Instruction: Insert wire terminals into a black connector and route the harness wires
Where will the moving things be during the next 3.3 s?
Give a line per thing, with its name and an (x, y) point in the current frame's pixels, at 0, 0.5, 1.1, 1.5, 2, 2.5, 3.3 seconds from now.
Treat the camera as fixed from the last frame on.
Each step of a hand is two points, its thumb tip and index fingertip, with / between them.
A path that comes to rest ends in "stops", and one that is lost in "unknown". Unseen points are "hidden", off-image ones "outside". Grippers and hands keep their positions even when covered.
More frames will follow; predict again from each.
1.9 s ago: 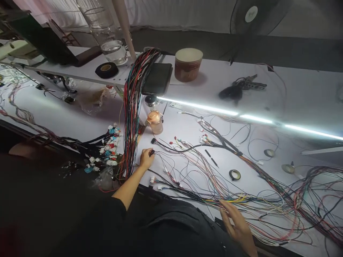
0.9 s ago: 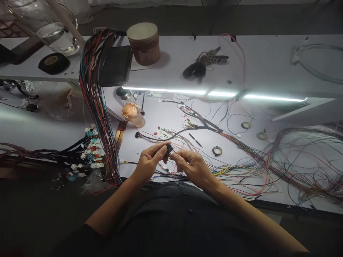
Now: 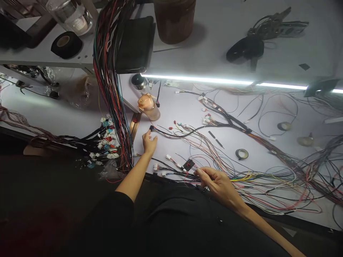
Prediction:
black connector with thin colored wires: (189, 165) (187, 160) (186, 165) (187, 163) (187, 163) (183, 151) (171, 133)
black connector on a black-wrapped harness branch: (152, 128) (150, 129) (151, 131) (153, 127) (157, 123) (157, 120) (152, 112)
left hand: (158, 137)/(152, 130) (153, 131)/(149, 128) (157, 130)/(149, 129) (158, 129)/(152, 123) (156, 127)/(157, 121) (159, 124)/(156, 117) (155, 118)/(153, 112)
right hand: (198, 170)/(197, 181) (197, 166)/(197, 178) (196, 170)/(197, 181) (196, 170)/(197, 181) (196, 169)/(198, 180) (188, 159)/(186, 167) (206, 122)/(205, 123)

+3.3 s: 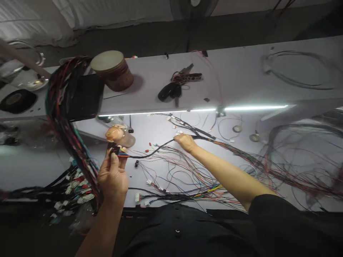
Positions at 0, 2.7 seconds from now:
black connector with thin colored wires: (137, 163) (261, 195)
left hand: (117, 154)/(115, 149) (225, 183)/(228, 171)
right hand: (176, 141)/(176, 141) (239, 187)/(226, 192)

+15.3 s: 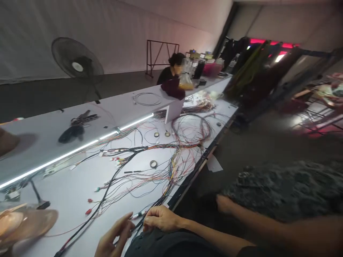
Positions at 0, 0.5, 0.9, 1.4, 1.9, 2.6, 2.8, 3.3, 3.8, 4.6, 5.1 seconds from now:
black pen: (132, 172) (132, 172) (132, 172) (132, 172) (132, 172) (133, 169) (149, 153) (191, 134) (201, 132) hidden hidden
right hand: (144, 224)/(146, 227) (148, 220)/(148, 223) (156, 207)/(155, 214) (170, 206)/(163, 201) (166, 203)/(163, 203) (136, 170)/(137, 168) (149, 158)/(149, 159) (185, 139)/(184, 140) (194, 137)/(192, 138) (168, 200)/(165, 196) (163, 210)/(154, 205)

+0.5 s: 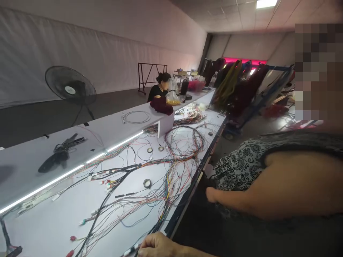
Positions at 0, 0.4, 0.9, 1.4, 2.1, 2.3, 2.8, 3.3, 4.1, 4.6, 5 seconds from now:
black pen: (124, 195) (124, 195) (124, 195) (124, 195) (123, 193) (140, 172) (183, 148) (192, 145) hidden hidden hidden
right hand: outside (149, 239)/(148, 249) (168, 234)/(160, 230) (163, 231)/(160, 232) (129, 194)/(130, 191) (142, 177)/(142, 179) (179, 154)/(177, 155) (187, 150)/(186, 152) (164, 227)/(160, 222) (160, 241)/(150, 236) (170, 213)/(163, 211)

